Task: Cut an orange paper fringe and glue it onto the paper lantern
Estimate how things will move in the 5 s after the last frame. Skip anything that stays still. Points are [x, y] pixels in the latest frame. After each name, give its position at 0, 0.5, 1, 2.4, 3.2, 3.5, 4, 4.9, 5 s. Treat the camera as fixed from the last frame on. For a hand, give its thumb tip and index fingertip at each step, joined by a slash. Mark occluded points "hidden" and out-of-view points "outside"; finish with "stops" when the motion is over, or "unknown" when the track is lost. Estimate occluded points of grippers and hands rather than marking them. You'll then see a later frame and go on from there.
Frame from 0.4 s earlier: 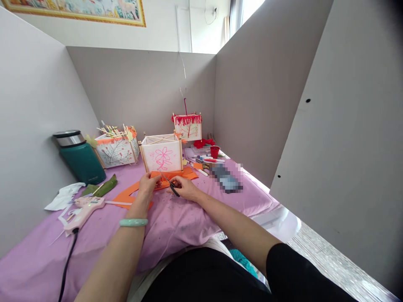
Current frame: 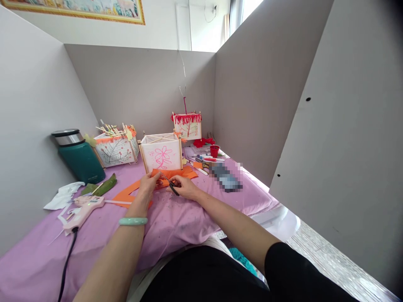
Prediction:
orange paper fringe strip: [166, 174] [167, 174] [167, 175] [165, 174] [163, 168] [156, 166] [152, 164] [155, 169] [155, 170]
left hand: [163, 174]/[161, 175] [164, 172]/[161, 177] [166, 179]/[162, 176] [165, 175]/[162, 174] [155, 171]/[154, 171] [147, 170]/[146, 170] [152, 167]/[151, 167] [158, 172]/[156, 171] [158, 172]/[156, 171]

